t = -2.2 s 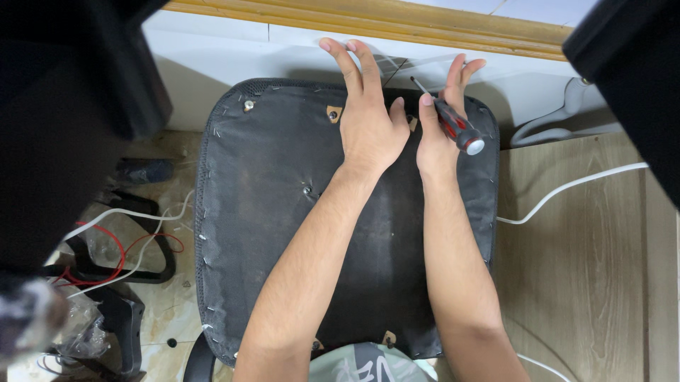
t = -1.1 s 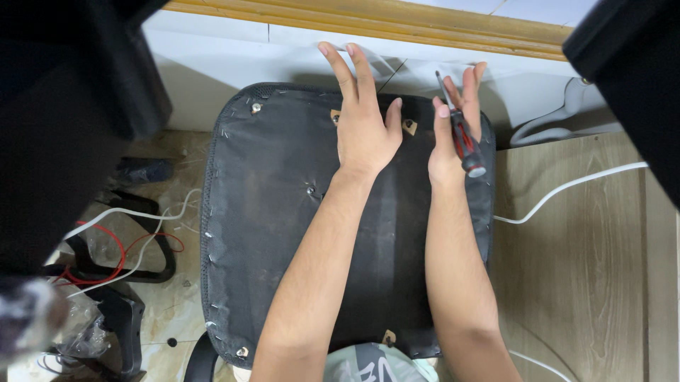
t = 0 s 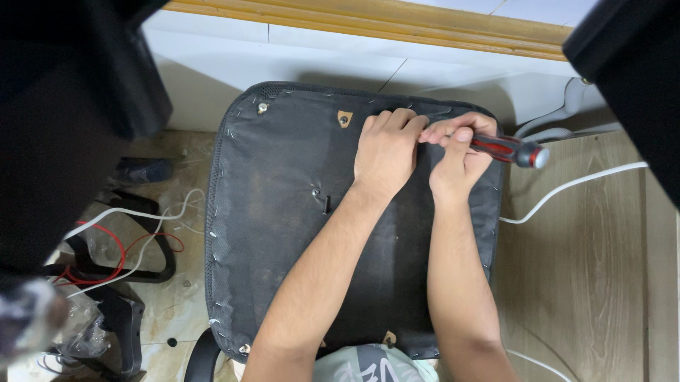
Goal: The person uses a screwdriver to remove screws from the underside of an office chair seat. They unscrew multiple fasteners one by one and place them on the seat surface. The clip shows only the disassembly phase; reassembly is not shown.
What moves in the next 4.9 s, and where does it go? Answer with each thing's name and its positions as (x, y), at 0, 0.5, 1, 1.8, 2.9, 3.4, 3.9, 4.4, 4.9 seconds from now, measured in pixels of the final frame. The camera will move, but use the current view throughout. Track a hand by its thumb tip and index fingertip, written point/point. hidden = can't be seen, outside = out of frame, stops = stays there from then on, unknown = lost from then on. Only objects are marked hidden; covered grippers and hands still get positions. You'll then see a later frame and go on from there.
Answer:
red and black screwdriver: (497, 146) (503, 148) (482, 95) (480, 102) (483, 79) (484, 84) (484, 89) (487, 90) (490, 94)
left hand: (416, 135)/(425, 122) (415, 135)/(424, 121) (416, 132)/(419, 124) (430, 126)/(432, 114) (432, 123)/(436, 103) (432, 123)/(436, 104) (431, 122)/(437, 107) (437, 127)/(443, 109) (437, 124)/(443, 107)
right hand: (463, 130)/(459, 123) (470, 126)/(465, 121) (450, 107)/(452, 90) (444, 111)/(461, 104) (453, 105)/(462, 87) (452, 101)/(463, 89) (448, 100)/(464, 94) (457, 108)/(465, 91) (454, 105)/(465, 98)

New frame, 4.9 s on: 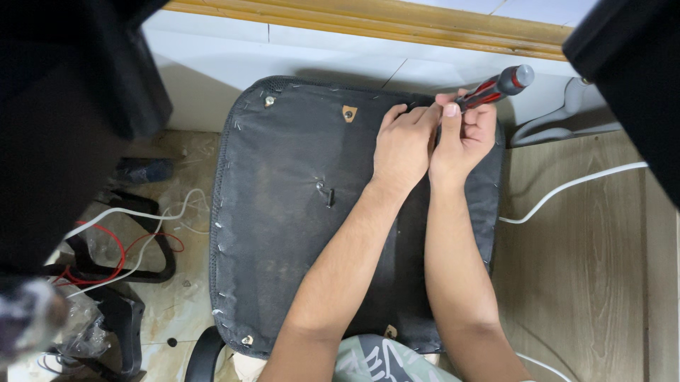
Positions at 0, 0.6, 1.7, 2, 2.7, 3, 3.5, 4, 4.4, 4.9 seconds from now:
red and black screwdriver: (486, 93) (479, 98) (478, 98) (478, 100) (488, 106) (487, 109) (481, 114) (487, 116) (489, 115) (488, 110)
left hand: (435, 123)/(440, 106) (431, 124)/(436, 108) (429, 125)/(438, 106) (436, 123)/(441, 107) (457, 129)/(452, 98) (458, 125)/(455, 102) (458, 129)/(456, 100) (462, 128)/(455, 109) (461, 129)/(457, 106) (448, 121)/(451, 108)
right hand: (451, 104)/(461, 97) (443, 104)/(458, 95) (443, 103)/(463, 99) (449, 114)/(468, 91) (468, 104)/(505, 97) (491, 112)/(499, 94) (472, 111)/(498, 96) (469, 110)/(503, 101) (468, 109)/(505, 107) (466, 106)/(482, 97)

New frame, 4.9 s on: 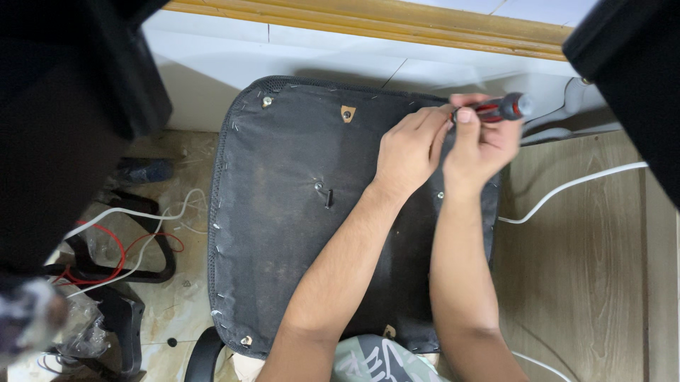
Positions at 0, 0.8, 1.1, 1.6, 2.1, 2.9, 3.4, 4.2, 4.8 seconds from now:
left hand: (448, 121)/(451, 108) (439, 128)/(446, 114) (441, 128)/(446, 114) (442, 126)/(447, 111) (433, 128)/(440, 114) (435, 127)/(442, 112) stops
right hand: (467, 107)/(482, 97) (446, 110)/(460, 101) (453, 122)/(461, 105) (449, 110)/(466, 99) (440, 112)/(458, 105) (448, 112)/(462, 103) (453, 120)/(465, 102) (454, 117)/(463, 100) (449, 111)/(466, 104)

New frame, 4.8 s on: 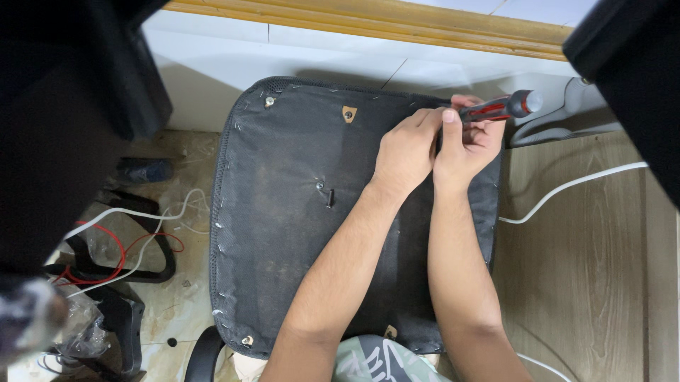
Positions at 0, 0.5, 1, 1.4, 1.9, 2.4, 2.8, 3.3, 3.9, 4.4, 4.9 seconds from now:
red and black screwdriver: (492, 110) (490, 109) (486, 112) (486, 112) (487, 112) (490, 111) (491, 113) (489, 115) (489, 119) (491, 128) (502, 145)
left hand: (439, 129)/(445, 113) (438, 129)/(444, 111) (439, 128)/(445, 114) (437, 130)/(443, 114) (440, 129)/(445, 113) (439, 130)/(444, 113) (437, 131)/(442, 119) (436, 131)/(444, 112) (438, 131)/(445, 112) (438, 132)/(441, 113) (381, 149)/(378, 126)
right hand: (449, 111)/(466, 105) (454, 114)/(466, 101) (444, 111)/(462, 103) (443, 112)/(463, 106) (456, 120)/(470, 102) (455, 113)/(463, 102) (455, 113)/(466, 102) (447, 113)/(463, 105) (453, 115)/(461, 104) (460, 122)/(464, 113) (467, 145)/(483, 125)

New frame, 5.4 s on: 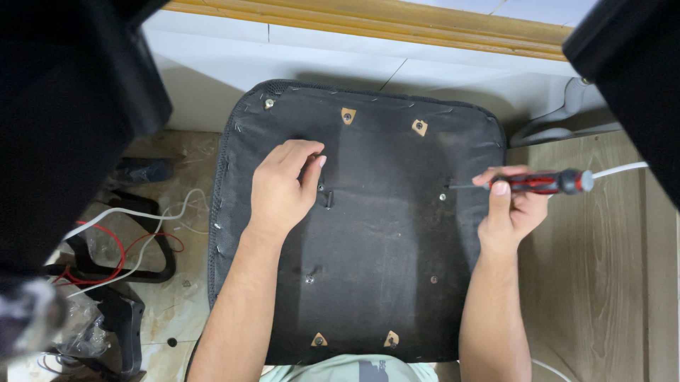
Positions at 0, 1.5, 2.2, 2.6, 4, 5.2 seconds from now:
red and black screwdriver: (529, 184) (517, 214) (511, 211) (511, 201) (496, 189) (500, 185)
left hand: (320, 157)/(319, 149) (319, 163)/(316, 154) (450, 209)/(459, 194) (460, 201)/(463, 195) (451, 199)/(451, 196) (453, 200)/(448, 200)
right hand: (498, 182)/(502, 177) (489, 215)/(496, 195) (564, 219)/(527, 208) (572, 197)/(525, 201) (508, 195)/(526, 174) (499, 199)/(495, 173)

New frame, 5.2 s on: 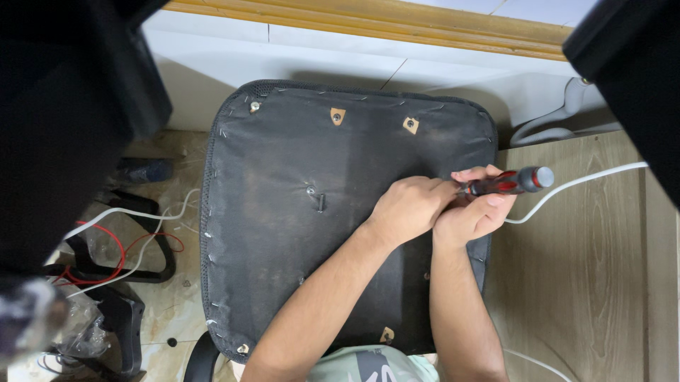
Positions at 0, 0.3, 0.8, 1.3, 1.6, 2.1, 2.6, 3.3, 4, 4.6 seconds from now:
red and black screwdriver: (499, 184) (495, 180) (498, 184) (491, 174) (497, 172) (487, 180) (477, 177) (490, 182) (487, 185) (483, 189)
left hand: (452, 199)/(447, 199) (448, 198)/(446, 197) (447, 196)/(445, 196) (435, 191)/(436, 189) (440, 191)/(440, 186) (441, 191)/(438, 188) (444, 193)/(442, 190) (448, 194)/(445, 190) (446, 195)/(444, 194) (447, 194)/(440, 194)
right hand: (498, 198)/(494, 171) (495, 195)/(491, 171) (479, 187)/(494, 172) (469, 174)/(481, 161) (474, 180)/(492, 167) (469, 192)/(486, 172) (482, 190)/(483, 172) (488, 195)/(482, 171) (485, 199)/(476, 176) (466, 203)/(487, 177)

